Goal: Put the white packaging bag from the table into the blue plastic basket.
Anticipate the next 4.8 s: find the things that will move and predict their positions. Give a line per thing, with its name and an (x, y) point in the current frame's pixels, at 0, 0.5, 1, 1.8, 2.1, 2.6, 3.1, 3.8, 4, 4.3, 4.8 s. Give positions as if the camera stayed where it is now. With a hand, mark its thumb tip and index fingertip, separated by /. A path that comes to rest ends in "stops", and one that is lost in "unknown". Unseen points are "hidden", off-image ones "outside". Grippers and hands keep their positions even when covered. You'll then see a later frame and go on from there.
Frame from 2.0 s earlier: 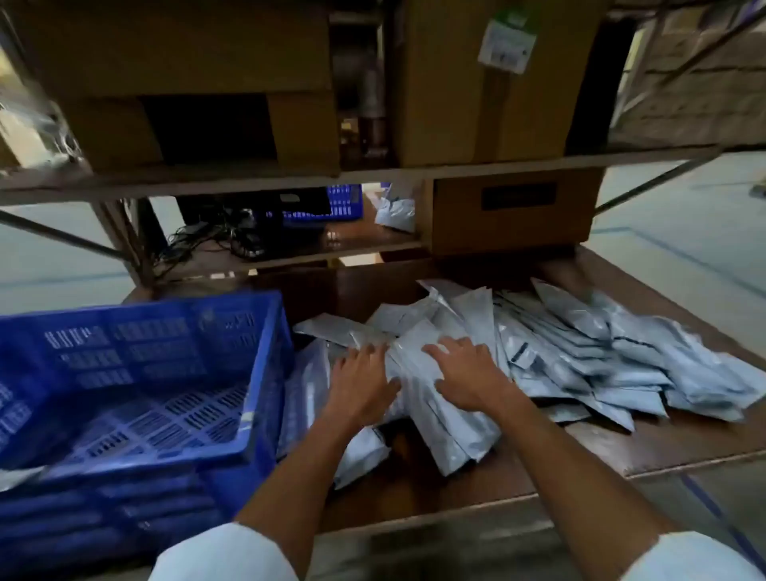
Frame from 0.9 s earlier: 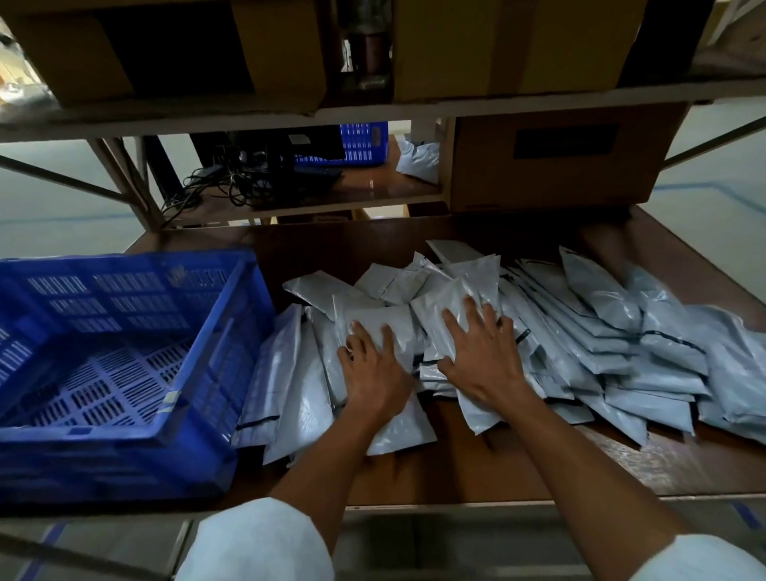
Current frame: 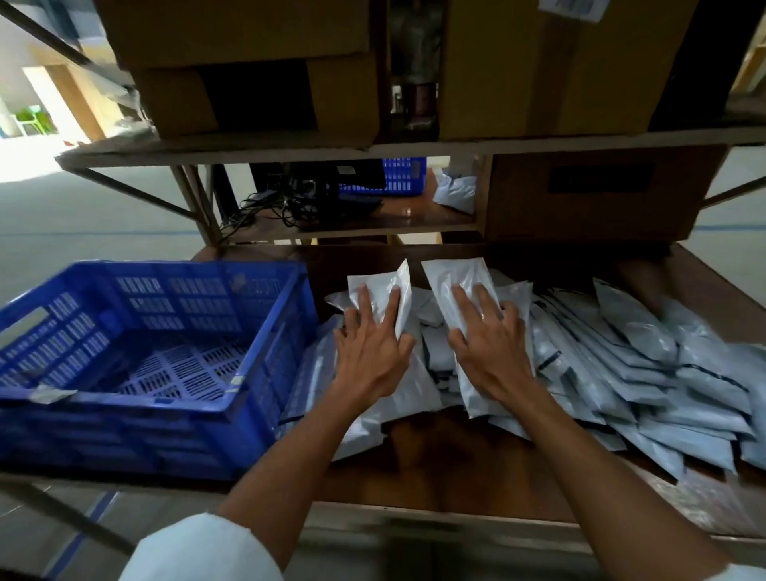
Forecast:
white packaging bag: (393, 341) (194, 271) (163, 354) (211, 387) (209, 384) (214, 376) stops
white packaging bag: (473, 335) (286, 262) (191, 350) (252, 385) (258, 387) (247, 372) stops
white packaging bag: (309, 383) (309, 383) (309, 383) (309, 383) (309, 383) (309, 383) (309, 383) (343, 370) (336, 364) (330, 341) (246, 246)
white packaging bag: hidden hidden hidden hidden hidden hidden (391, 361) (389, 356) (383, 357) (381, 346) (341, 275)
left hand: (408, 330)/(393, 282) (229, 243)/(215, 205) (183, 327)/(185, 314) (227, 390)/(237, 347) (225, 388)/(237, 344) (227, 296)/(231, 258) (363, 339)/(358, 308) (373, 378)/(361, 345) (366, 382)/(352, 345) (356, 351)/(351, 333) (288, 241)/(274, 200)
right hand: (453, 328)/(459, 287) (285, 249)/(297, 207) (185, 333)/(221, 308) (255, 384)/(273, 345) (249, 389)/(277, 347) (238, 273)/(248, 254) (408, 336)/(416, 318) (383, 363)/(396, 337) (379, 349)/(389, 328) (378, 360)/(383, 328) (347, 272)/(358, 240)

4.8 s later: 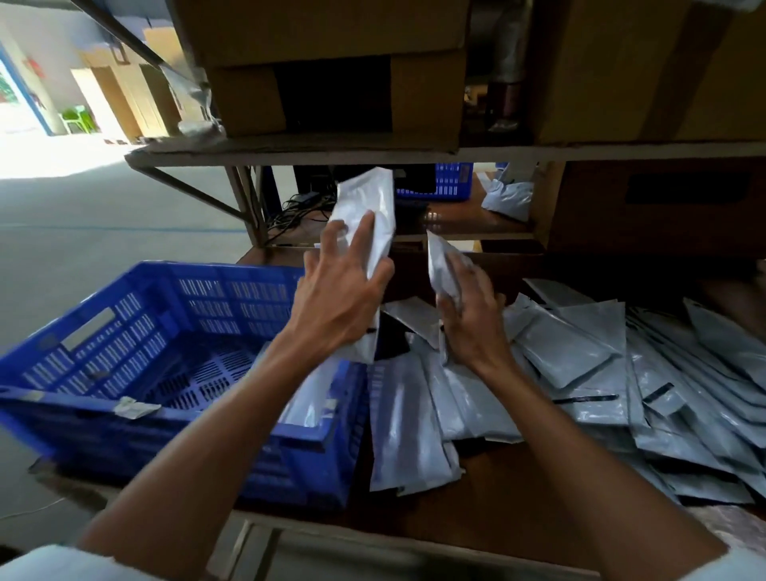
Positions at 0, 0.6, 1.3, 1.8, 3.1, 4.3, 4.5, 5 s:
white packaging bag: (363, 261) (157, 334) (163, 386) (158, 380) (172, 368) stops
white packaging bag: (448, 294) (226, 330) (205, 387) (207, 387) (213, 384) stops
white packaging bag: (409, 417) hidden hidden hidden (412, 414) (352, 292) (241, 281) (224, 342)
white packaging bag: (476, 395) hidden hidden hidden (462, 387) (453, 294) (332, 264) (289, 345)
left hand: (391, 254)/(372, 208) (183, 332)/(194, 322) (191, 385)/(195, 358) (186, 391)/(195, 346) (443, 411)/(402, 373) (386, 301)/(362, 229) (281, 283)/(257, 224) (257, 342)/(248, 307)
right hand: (440, 288)/(448, 252) (218, 313)/(234, 303) (191, 373)/(229, 345) (188, 388)/(229, 346) (452, 390)/(466, 362) (429, 296)/(446, 251) (320, 264)/(340, 218) (278, 338)/(305, 321)

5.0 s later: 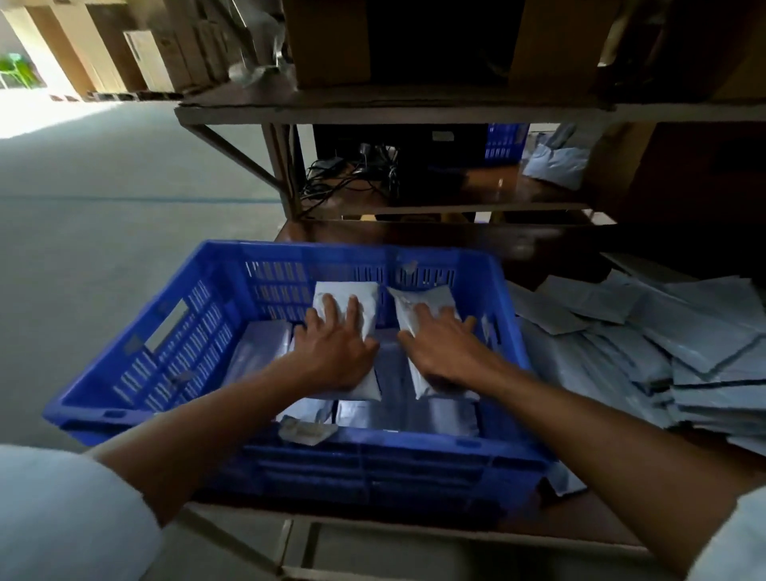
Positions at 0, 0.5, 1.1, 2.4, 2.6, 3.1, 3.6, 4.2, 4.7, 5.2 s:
white packaging bag: (345, 338) (367, 380) (375, 382) (375, 382) (375, 382) (375, 382) (375, 382) (375, 382) (375, 382) hidden
white packaging bag: (431, 339) (435, 380) (450, 386) (450, 386) (450, 386) (450, 386) (450, 386) (450, 386) (450, 386) hidden
white packaging bag: hidden (575, 375) (575, 375) (566, 381) (547, 401) (559, 402) (575, 422) (631, 300) (346, 339) (369, 377)
white packaging bag: hidden hidden hidden (690, 364) (681, 375) (663, 386) (649, 402) (713, 296) (437, 331) (444, 388)
left hand: (373, 334)/(349, 294) (392, 389)/(374, 345) (465, 280)/(448, 232) (576, 379)/(546, 330) (544, 385)/(529, 343) (584, 402)/(546, 348) (602, 424)/(567, 363) (632, 296)/(603, 210) (378, 318)/(343, 286) (386, 359)/(378, 337)
right hand: (401, 330)/(416, 308) (431, 401)/(428, 355) (501, 247)/(496, 221) (670, 372)/(673, 339) (658, 397)/(657, 356) (633, 408)/(635, 358) (621, 423)/(621, 370) (658, 310)/(676, 246) (408, 324)/(412, 283) (424, 400)/(427, 350)

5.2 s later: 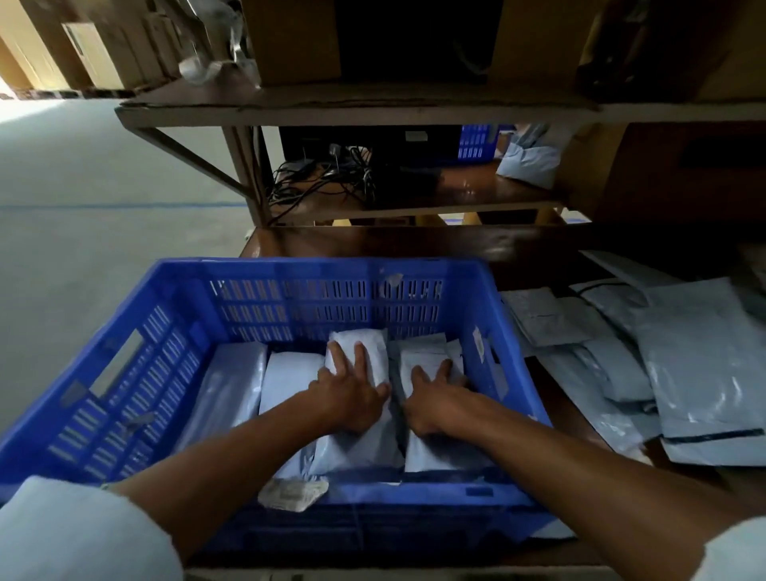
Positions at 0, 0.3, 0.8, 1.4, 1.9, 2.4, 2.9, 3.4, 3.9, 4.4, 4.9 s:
white packaging bag: (558, 463) (558, 463) (558, 463) (558, 463) (548, 444) (575, 447) (611, 431) (612, 298) (231, 368) (213, 403) (215, 409)
white packaging bag with black stripe: (704, 383) (704, 383) (704, 383) (702, 392) (685, 400) (685, 410) (699, 385) (689, 302) (363, 359) (296, 397) (288, 408)
left hand: (374, 380)/(363, 356) (387, 403)/(365, 344) (392, 377)/(361, 329) (687, 408)/(644, 351) (580, 437)/(539, 391) (589, 448)/(543, 388) (621, 407)/(580, 352) (630, 274)/(577, 202) (285, 332)/(230, 281) (260, 376)/(216, 338) (250, 396)/(227, 355)
right hand: (417, 422)/(417, 366) (438, 420)/(418, 369) (429, 360)/(420, 357) (681, 359)/(660, 342) (672, 424)/(662, 364) (665, 431)/(666, 369) (684, 392)/(689, 342) (669, 270)/(678, 213) (334, 321)/(334, 274) (271, 388)/(291, 341) (281, 410)/(293, 354)

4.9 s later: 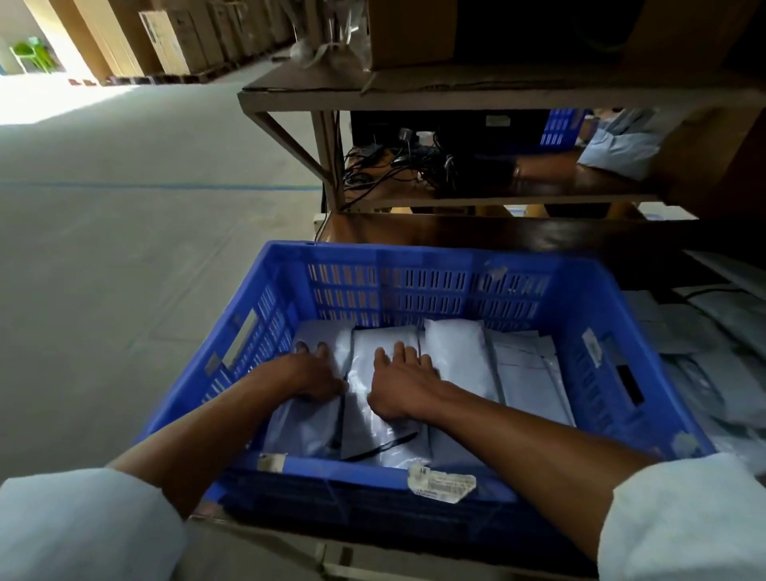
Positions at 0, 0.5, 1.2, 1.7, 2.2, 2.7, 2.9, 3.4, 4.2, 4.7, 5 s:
white packaging bag: (311, 389) (309, 371) stops
white packaging bag: (601, 321) (601, 321) (601, 321) (595, 313) (661, 413) (650, 435) (647, 429) (662, 399) (504, 285) (392, 367) (392, 383)
small white packaging bag: (638, 321) (638, 321) (638, 321) (648, 324) (699, 384) (681, 394) (681, 389) (687, 389) (717, 257) (528, 368) (530, 389)
left hand: (348, 380)/(322, 338) (601, 282)/(575, 231) (701, 386)/(667, 352) (642, 369)/(605, 344) (705, 473)/(647, 450) (691, 432)/(630, 382) (668, 428)/(632, 384) (692, 408)/(658, 375) (534, 301)/(497, 258) (414, 356)/(396, 320) (425, 387)/(401, 363)
right hand: (377, 397)/(385, 342) (637, 281)/(638, 240) outside/(744, 343) (654, 349)/(635, 336) (712, 408)/(707, 399) (672, 409)/(665, 360) (671, 403)/(664, 360) (669, 419)/(663, 364) (698, 263)/(674, 203) (497, 374)/(507, 332) (508, 407)/(507, 357)

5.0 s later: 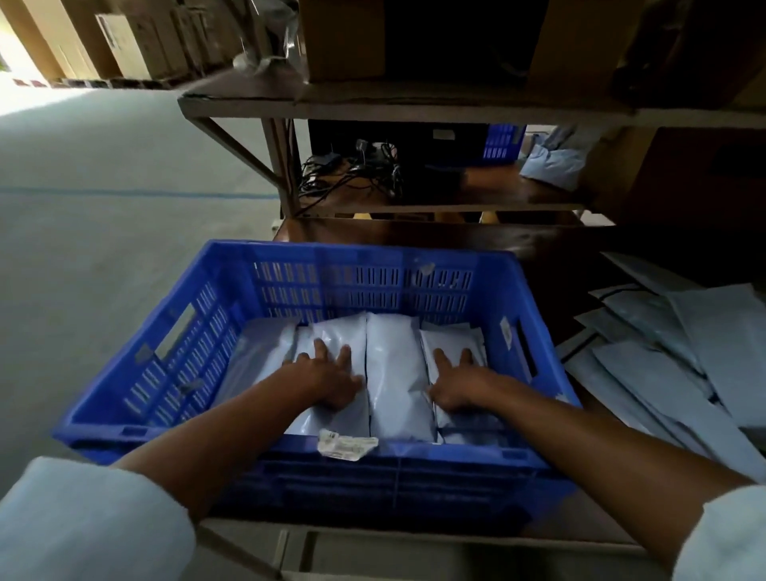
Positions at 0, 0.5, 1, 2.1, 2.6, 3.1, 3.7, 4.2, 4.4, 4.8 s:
small white packaging bag: (457, 374) (466, 383) (474, 364) (474, 364) (474, 364) (474, 364) hidden hidden hidden hidden
white packaging bag: (676, 401) (676, 401) (676, 401) (656, 414) (658, 408) (690, 238) (332, 313) (330, 363) stops
white packaging bag: (728, 353) (728, 353) (728, 353) (729, 361) (731, 369) (706, 281) (438, 325) (464, 376) (464, 379) (459, 380)
left hand: (360, 374)/(343, 356) (371, 336)/(352, 306) (703, 329)/(674, 276) (677, 407)/(643, 362) (671, 454)/(662, 378) (657, 286)/(672, 211) (338, 331)/(328, 299) (362, 380)/(336, 333) (359, 391)/(335, 337) (372, 348)/(345, 309)
right hand: (438, 391)/(440, 347) (444, 357)/(444, 329) (706, 312)/(696, 282) (713, 374)/(720, 332) (727, 381)/(718, 343) (719, 283)/(705, 238) (420, 309)/(414, 278) (421, 375)/(442, 342) (424, 396)/(440, 358) (445, 383)/(436, 336)

